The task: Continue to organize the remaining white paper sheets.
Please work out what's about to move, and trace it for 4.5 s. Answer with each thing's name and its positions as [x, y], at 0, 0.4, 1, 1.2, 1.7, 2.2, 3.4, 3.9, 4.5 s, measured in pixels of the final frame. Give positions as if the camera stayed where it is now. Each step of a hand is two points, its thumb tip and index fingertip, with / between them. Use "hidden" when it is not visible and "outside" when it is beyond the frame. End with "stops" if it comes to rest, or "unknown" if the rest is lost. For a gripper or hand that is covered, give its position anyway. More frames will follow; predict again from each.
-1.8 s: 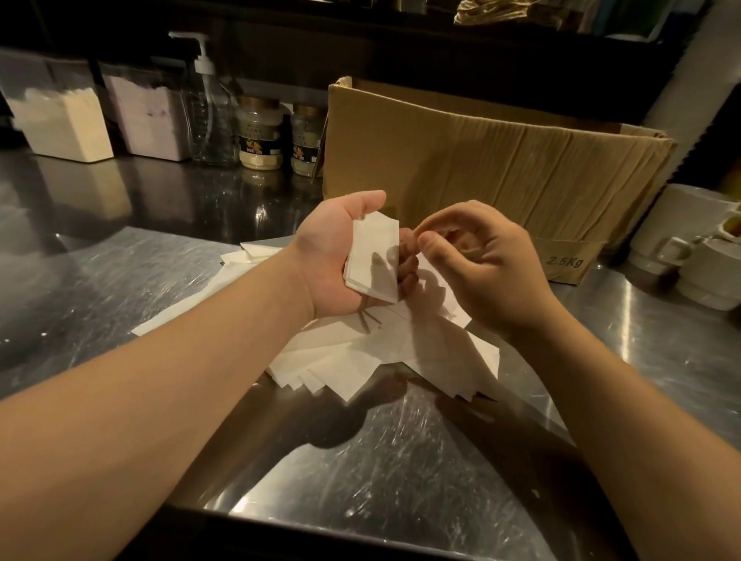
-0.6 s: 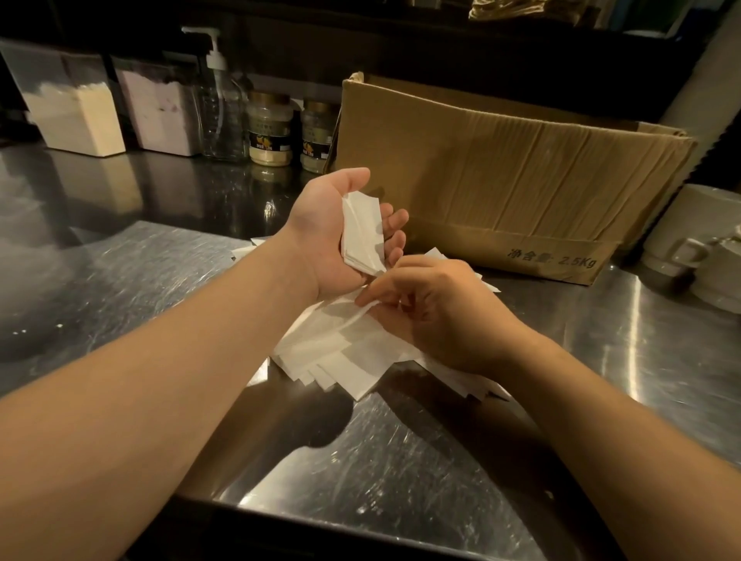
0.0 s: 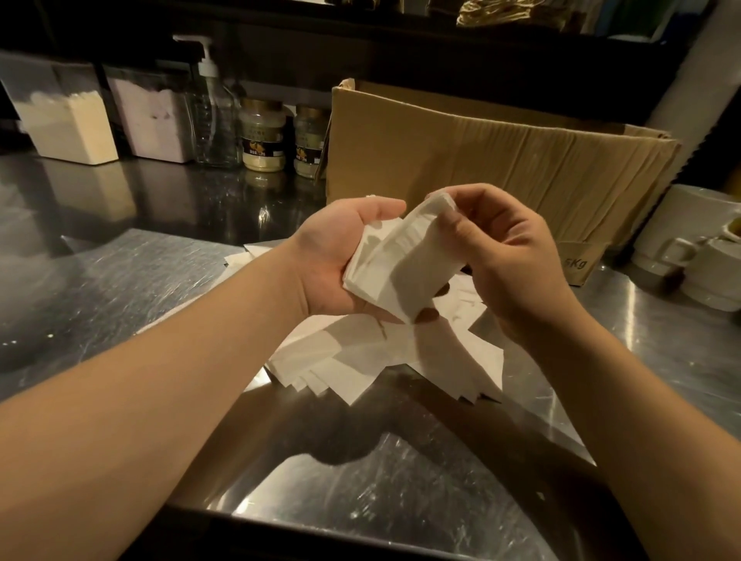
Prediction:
stack of white paper sheets: [368, 254] [392, 276] [391, 277] [388, 264] [378, 263] [379, 266] [363, 245] [374, 264] [376, 264]
white paper sheet: [408, 257] [404, 272] [397, 273] hidden hidden hidden hidden hidden hidden
white paper sheet: hidden hidden hidden hidden [421, 319] [422, 316] [426, 303] stops
left hand: [407, 210]/[433, 237] [418, 187]/[458, 237] [435, 236]/[447, 263] [425, 226]/[438, 257] [404, 214]/[421, 245] [405, 219]/[423, 249] [371, 191]/[392, 222] [395, 211]/[412, 247] [397, 212]/[413, 247]
right hand: [441, 212]/[430, 206] [424, 228]/[423, 211] [449, 216]/[431, 214] [477, 204]/[457, 218] [457, 261]/[450, 275] [428, 275]/[434, 285] [442, 250]/[445, 262] [442, 273]/[463, 291] [448, 271]/[459, 306]

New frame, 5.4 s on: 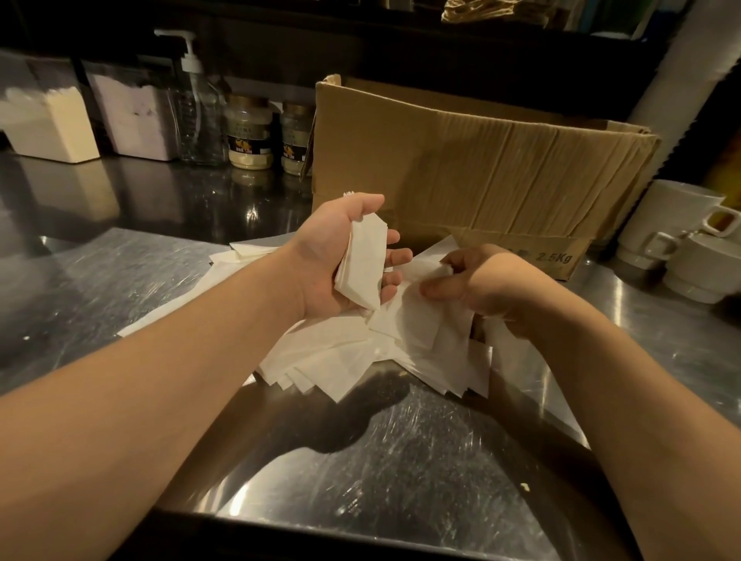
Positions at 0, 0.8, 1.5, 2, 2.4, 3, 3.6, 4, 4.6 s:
stack of white paper sheets: [362, 260] [364, 298] [370, 253] [377, 287] [366, 261] stops
white paper sheet: [412, 307] [409, 266] [478, 263] [400, 266] hidden hidden hidden hidden hidden
left hand: [382, 206]/[399, 241] [420, 221]/[432, 245] [382, 214]/[400, 229] [411, 199]/[432, 243] [384, 203]/[411, 236] [385, 205]/[413, 230] [384, 208]/[410, 231] [383, 204]/[408, 228] [384, 198]/[408, 228]
right hand: [415, 289]/[426, 281] [418, 230]/[414, 239] [462, 216]/[446, 220] [431, 234]/[421, 236] [369, 264]/[382, 241] [380, 270]/[383, 253] [375, 286]/[378, 259] [375, 271]/[389, 261] [385, 260]/[397, 256]

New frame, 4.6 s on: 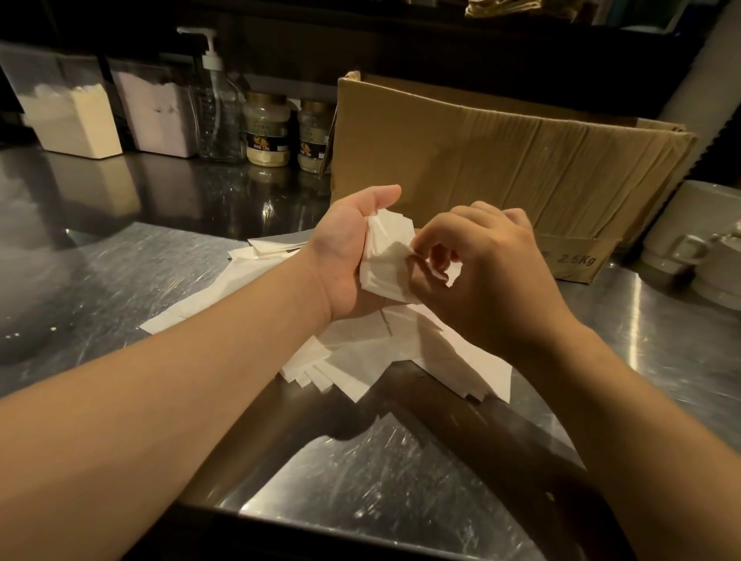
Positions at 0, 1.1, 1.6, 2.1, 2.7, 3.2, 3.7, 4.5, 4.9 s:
stack of white paper sheets: [388, 256] [386, 259] [379, 258] [382, 261] [382, 262] [384, 246] [397, 304] [400, 259] [387, 262]
white paper sheet: hidden hidden [445, 277] [444, 283] [460, 257] [486, 216] [417, 243] hidden hidden
left hand: [406, 196]/[429, 227] [415, 209]/[434, 235] [394, 205]/[414, 232] [400, 211]/[417, 238] [401, 212]/[419, 238] [404, 198]/[424, 222] [436, 185]/[449, 221] [432, 207]/[447, 240] [404, 209]/[423, 235]
right hand: [408, 259]/[418, 255] [396, 276]/[395, 268] [466, 265]/[472, 276] [461, 276]/[464, 281] [474, 251]/[479, 252] [489, 200]/[480, 193] [443, 233]/[434, 231] [488, 232]/[479, 236] [445, 270]/[469, 274]

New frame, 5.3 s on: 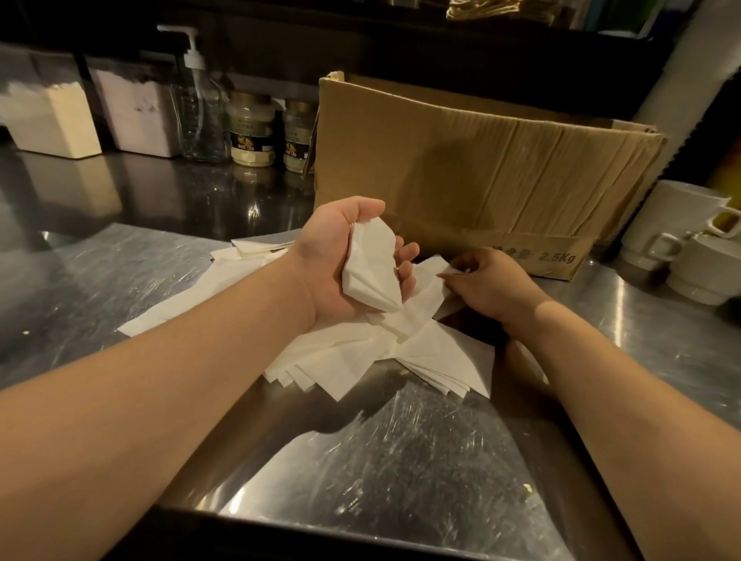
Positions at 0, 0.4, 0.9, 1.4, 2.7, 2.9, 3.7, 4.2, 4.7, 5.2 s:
stack of white paper sheets: [372, 265] [372, 266] [371, 265] [368, 253] [368, 262] [371, 251] [385, 275] [366, 253] stops
white paper sheet: [423, 291] [430, 276] [439, 265] [461, 213] [376, 276] [376, 279] [387, 269] hidden hidden hidden
left hand: [387, 212]/[405, 238] [388, 212]/[405, 240] [387, 212]/[406, 239] [391, 199]/[401, 223] [394, 182]/[419, 226] [396, 189]/[418, 230] [424, 218]/[438, 245] [383, 199]/[398, 227] [379, 202]/[396, 227] [377, 202]/[394, 227]
right hand: [432, 272]/[441, 274] [442, 268]/[447, 264] [439, 244]/[447, 234] [480, 195]/[477, 178] [391, 247]/[398, 219] [393, 251]/[402, 239] [434, 221]/[429, 204] [420, 264]/[421, 265] [417, 308]/[416, 301] [433, 290]/[432, 293]

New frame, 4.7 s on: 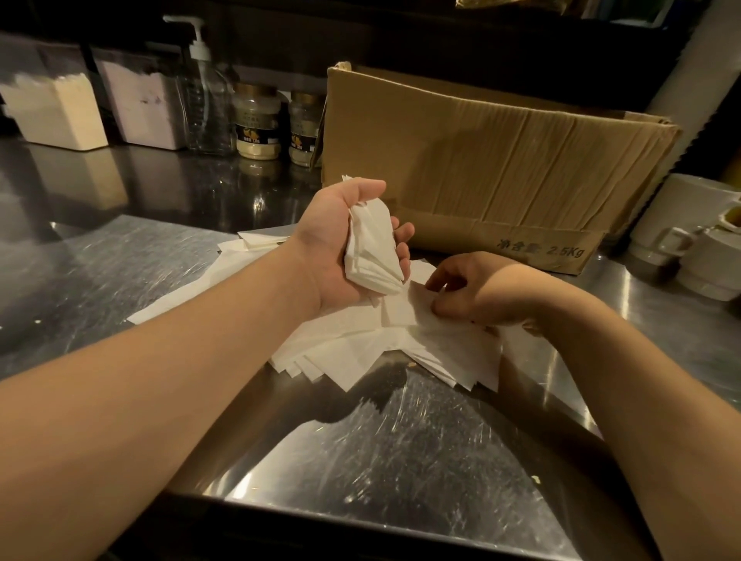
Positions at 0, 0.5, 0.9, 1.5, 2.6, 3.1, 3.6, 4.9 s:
stack of white paper sheets: [373, 246] [372, 247] [376, 247] [385, 255] [380, 241] [378, 239] [390, 251] [395, 257]
white paper sheet: [424, 308] [446, 303] [453, 206] [411, 221] hidden hidden hidden hidden
white paper sheet: hidden hidden [446, 345] [446, 345] [445, 331] [445, 268] [472, 181] [399, 240]
left hand: [388, 194]/[405, 219] [386, 193]/[402, 219] [396, 193]/[410, 216] [426, 183]/[439, 231] [393, 190]/[407, 201] [391, 188]/[406, 201] [412, 209]/[429, 219] [421, 224]/[437, 228]
right hand: [425, 300]/[423, 294] [441, 283]/[440, 285] [467, 202]/[455, 208] [424, 223]/[409, 238] [416, 308]/[423, 300] [455, 249]/[450, 239] [483, 186]/[467, 174] [422, 226]/[440, 216]

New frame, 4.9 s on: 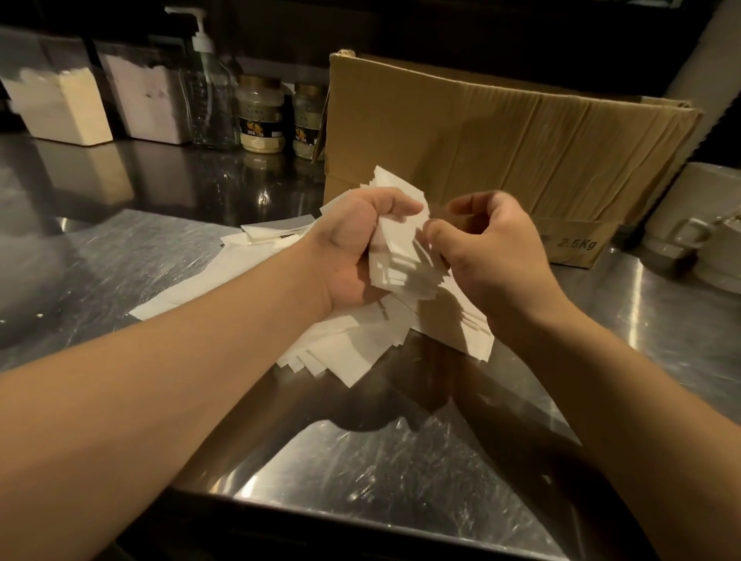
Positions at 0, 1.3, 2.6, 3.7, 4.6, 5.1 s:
stack of white paper sheets: [399, 249] [384, 242] stops
left hand: [427, 214]/[443, 219] [411, 196]/[424, 211] [409, 204]/[417, 220] [403, 203]/[416, 221] [414, 197]/[422, 220] [413, 197]/[423, 220]
right hand: [428, 217]/[446, 206] [392, 262]/[390, 233] [396, 256]/[400, 233] [397, 255]/[391, 213] [390, 248]/[403, 229] [375, 274]/[382, 238]

